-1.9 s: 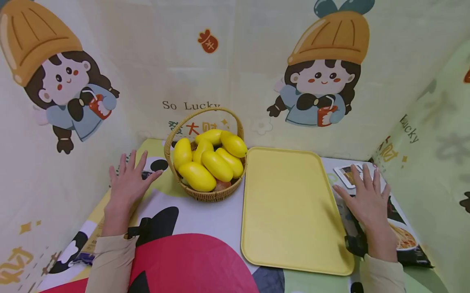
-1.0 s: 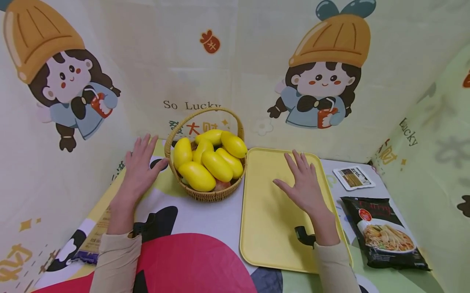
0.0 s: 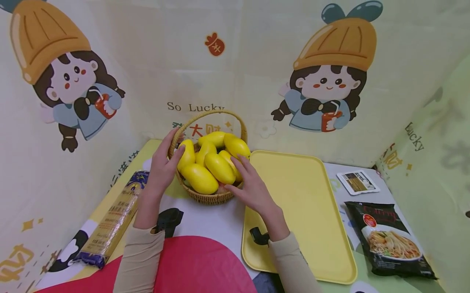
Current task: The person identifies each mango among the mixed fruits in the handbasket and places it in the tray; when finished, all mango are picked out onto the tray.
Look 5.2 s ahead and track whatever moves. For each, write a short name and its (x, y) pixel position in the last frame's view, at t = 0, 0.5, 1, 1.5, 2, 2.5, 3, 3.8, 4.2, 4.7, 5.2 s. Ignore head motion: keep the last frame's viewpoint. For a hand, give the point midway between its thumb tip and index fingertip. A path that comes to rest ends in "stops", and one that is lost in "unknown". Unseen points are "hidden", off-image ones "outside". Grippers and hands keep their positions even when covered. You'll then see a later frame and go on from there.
yellow mango: (220, 168) (220, 168) (218, 168) (219, 167) (225, 161) (235, 154) (250, 148) (265, 147) (263, 152) (263, 157) (263, 164)
right hand: (227, 174) (216, 172) (218, 171) (219, 170) (224, 164) (235, 157) (251, 151) (268, 148) (267, 152) (266, 157) (266, 163)

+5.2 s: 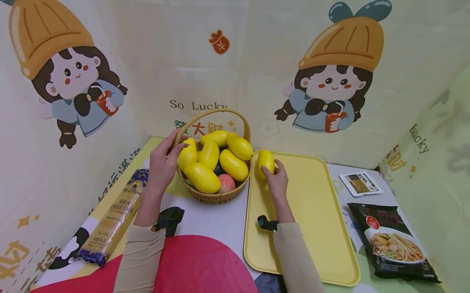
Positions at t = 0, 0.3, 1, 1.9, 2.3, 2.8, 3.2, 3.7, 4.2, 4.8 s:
right hand: (269, 163) (267, 163) (268, 160) (274, 151) (264, 148) (249, 150) (243, 151) (241, 147) (242, 146) (249, 147)

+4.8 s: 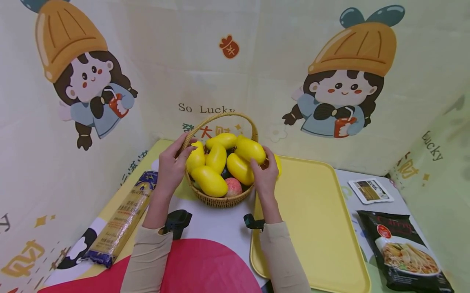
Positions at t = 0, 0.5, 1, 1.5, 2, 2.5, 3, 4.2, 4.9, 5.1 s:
yellow mango: (250, 151) (256, 148) (269, 145) (283, 147) (297, 152) (297, 162) (293, 167) stops
right hand: (256, 152) (265, 151) (278, 150) (290, 151) (304, 154) (303, 165) (299, 169) (298, 169) (299, 163) (296, 158)

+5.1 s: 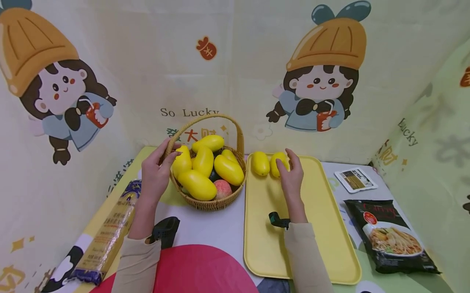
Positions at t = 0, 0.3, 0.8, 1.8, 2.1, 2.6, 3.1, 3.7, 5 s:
yellow mango: (229, 170) (229, 170) (228, 169) (226, 169) (228, 165) (236, 163) (260, 155) (285, 148) (297, 168)
right hand: (282, 155) (267, 154) (233, 163) (225, 172) (228, 170) (237, 165) (261, 157) (287, 149) (301, 168)

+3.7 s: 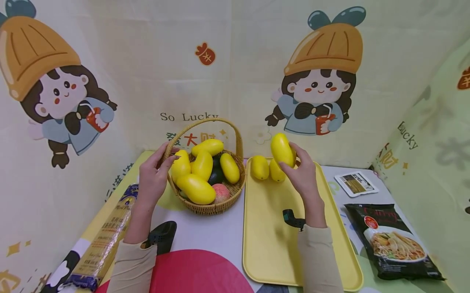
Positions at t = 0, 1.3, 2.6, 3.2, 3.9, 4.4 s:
yellow mango: (283, 151) (296, 171) stops
right hand: (286, 153) (301, 172) (298, 166) (277, 162) (238, 171) (208, 186)

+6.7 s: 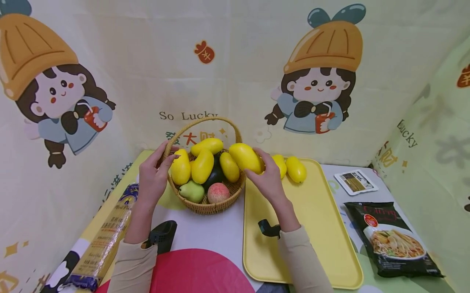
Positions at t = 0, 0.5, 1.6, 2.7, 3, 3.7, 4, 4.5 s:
yellow mango: (245, 159) (281, 152) (317, 171) stops
right hand: (250, 159) (286, 152) (323, 172) (324, 171) (322, 168) (288, 165) (274, 164) (230, 169)

